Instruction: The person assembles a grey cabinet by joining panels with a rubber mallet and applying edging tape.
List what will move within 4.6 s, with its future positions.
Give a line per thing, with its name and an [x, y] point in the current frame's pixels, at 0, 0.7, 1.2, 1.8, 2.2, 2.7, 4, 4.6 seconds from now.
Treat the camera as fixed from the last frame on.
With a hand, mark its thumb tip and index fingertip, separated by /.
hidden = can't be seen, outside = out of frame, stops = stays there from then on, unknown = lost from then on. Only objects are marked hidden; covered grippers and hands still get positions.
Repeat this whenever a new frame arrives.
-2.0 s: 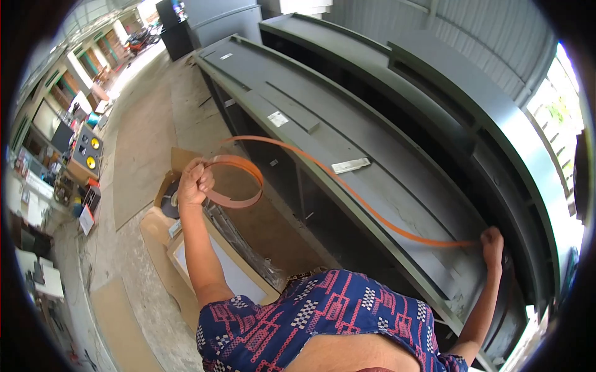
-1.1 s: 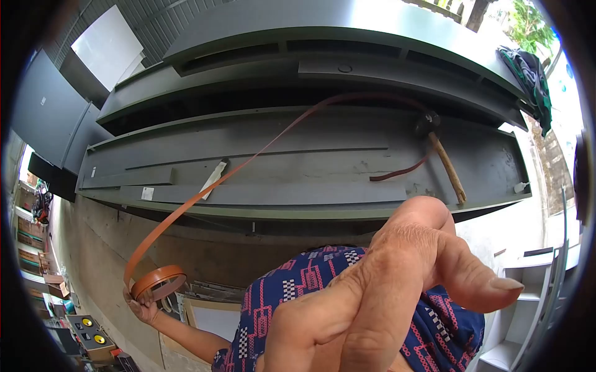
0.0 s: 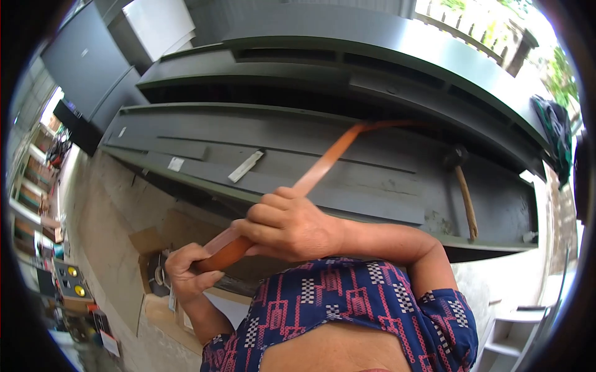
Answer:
orange-brown edging tape coil: [223, 253] [227, 244] [235, 245] [223, 220] [231, 215] [232, 214] [220, 202] [230, 201]
left hand: [221, 277]/[207, 257] [221, 268]/[209, 258] [248, 253]/[233, 233] [207, 250]/[198, 232] [234, 236]/[208, 204] [220, 231]/[210, 217] [202, 229]/[187, 220] [211, 230]/[177, 206]
right hand: [258, 254]/[238, 226] [252, 238]/[235, 208] [251, 245]/[233, 222] [247, 195]/[234, 174] [254, 181]/[242, 174] [253, 180]/[226, 165] [245, 172]/[223, 158] [224, 162]/[197, 157]

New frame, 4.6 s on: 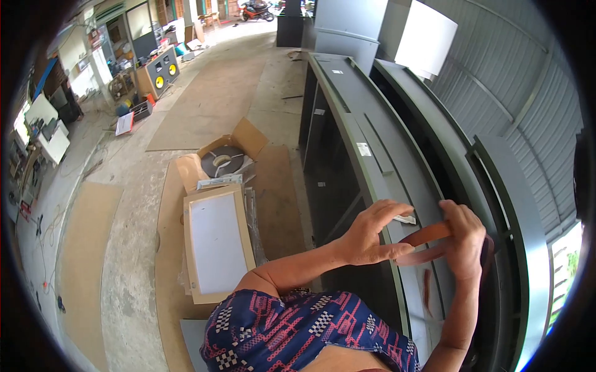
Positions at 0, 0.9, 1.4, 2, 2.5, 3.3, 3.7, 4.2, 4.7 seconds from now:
orange-brown edging tape coil: [425, 243] [459, 222] [473, 254] [476, 241] [480, 242] [443, 216] [453, 210] [430, 257] [466, 238]
left hand: [410, 246]/[411, 207] [414, 207]/[417, 200] [445, 238]/[445, 209] [437, 213]/[434, 209] [435, 236]/[438, 221] [424, 206]/[421, 198] [415, 226]/[419, 212] [441, 250]/[436, 228] [444, 217]/[440, 212]
right hand: [450, 224]/[447, 204] [450, 218]/[453, 206] [465, 234]/[469, 226] [474, 232]/[481, 224] [483, 242]/[481, 232] [451, 218]/[451, 210] [479, 210]/[468, 207] [437, 244]/[445, 228] [468, 243]/[471, 233]

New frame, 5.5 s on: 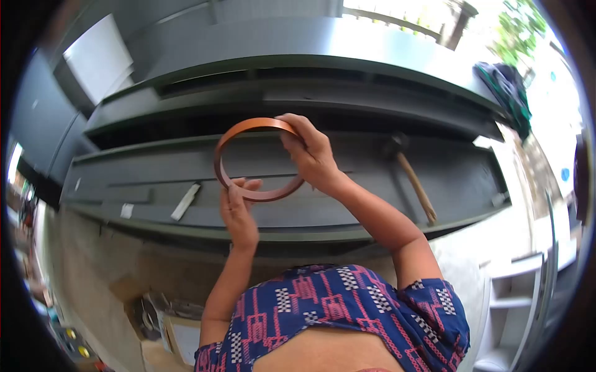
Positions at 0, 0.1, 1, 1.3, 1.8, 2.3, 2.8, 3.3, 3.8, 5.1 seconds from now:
orange-brown edging tape coil: [260, 159] [291, 150] [445, 181] [440, 172] [437, 167] stops
rubber mallet with wooden handle: [408, 170] [408, 170] [408, 170] [408, 170] [401, 164] [378, 147] [324, 169] [311, 181] [277, 197] [276, 208]
white utility knife: [185, 202] [185, 202] [185, 202] [185, 202] [186, 195] [187, 191] [193, 188] [194, 186] [203, 208] [323, 180]
left hand: [233, 187]/[244, 178] [257, 186]/[260, 173] [220, 209]/[212, 203] [227, 212]/[216, 205] [190, 204]/[181, 201] [189, 201]/[182, 199] [198, 196]/[190, 195] [199, 194]/[191, 194] [212, 219]/[202, 214] [304, 199]/[303, 187]
right hand: [283, 136]/[280, 121] [314, 127]/[311, 115] [456, 178]/[459, 180] [455, 166]/[467, 156] [409, 188]/[410, 164] [382, 178]/[382, 153] [340, 190]/[335, 171] [329, 204]/[324, 182] [304, 218]/[294, 194] [310, 210]/[305, 185]

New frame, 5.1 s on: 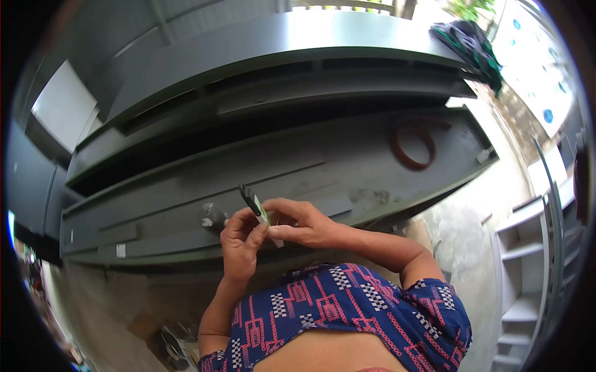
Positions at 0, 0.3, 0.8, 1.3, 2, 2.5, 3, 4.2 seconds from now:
rubber mallet with wooden handle: [216, 219] [216, 219] [216, 219] [216, 219] [216, 219] [204, 236] [149, 213] [169, 178]
white utility knife: [260, 213] [339, 173] [461, 154] [464, 159] [477, 185] hidden hidden hidden
left hand: [260, 224]/[257, 210] [317, 202]/[316, 187] [206, 225]/[194, 206] [184, 249]/[177, 239] [190, 261]/[179, 256] [126, 255]/[118, 251] [107, 238]/[98, 232] [110, 240]/[103, 234]
right hand: [270, 233]/[261, 207] [331, 194]/[323, 182] [464, 144]/[462, 145] [470, 140]/[475, 137] [283, 225]/[272, 207] [253, 239]/[257, 227] [188, 220]/[197, 212] [202, 177]/[210, 169]

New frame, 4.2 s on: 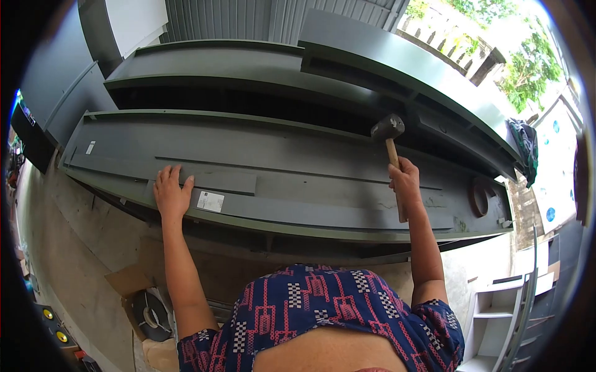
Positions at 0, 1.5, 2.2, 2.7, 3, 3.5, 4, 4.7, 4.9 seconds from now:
rubber mallet with wooden handle: [393, 156] [388, 155] [413, 173] [386, 223] [380, 227] [388, 226] [433, 218] [428, 215] [426, 215]
left hand: [190, 179]/[177, 166] [188, 182]/[174, 171] [226, 187]/[214, 164] [202, 186]/[185, 162] [199, 187]/[182, 165] unknown
right hand: [390, 166]/[390, 161] [385, 168]/[386, 161] [410, 190]/[416, 171] [384, 239]/[394, 221] [378, 243]/[387, 224] [388, 240]/[396, 223] [428, 223]/[436, 214] [423, 223]/[430, 213] [421, 223]/[428, 214]

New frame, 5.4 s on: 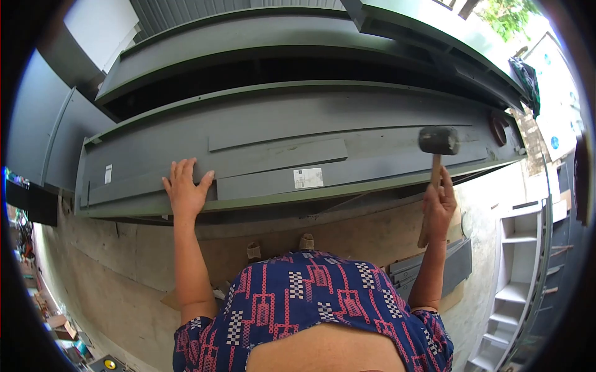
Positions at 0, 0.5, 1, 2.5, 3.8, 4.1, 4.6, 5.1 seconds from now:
rubber mallet with wooden handle: [436, 171] [411, 175] [408, 183] [364, 182] [355, 129] [354, 130] [351, 130] [346, 131]
left hand: [211, 174]/[191, 161] [273, 175]/[252, 150] unknown
right hand: [430, 187]/[441, 167] [407, 197]/[418, 173] [405, 203]/[414, 182] [367, 204]/[370, 179] [361, 147]/[360, 126] [362, 148]/[361, 128] [357, 149]/[357, 127] [353, 154]/[354, 129]

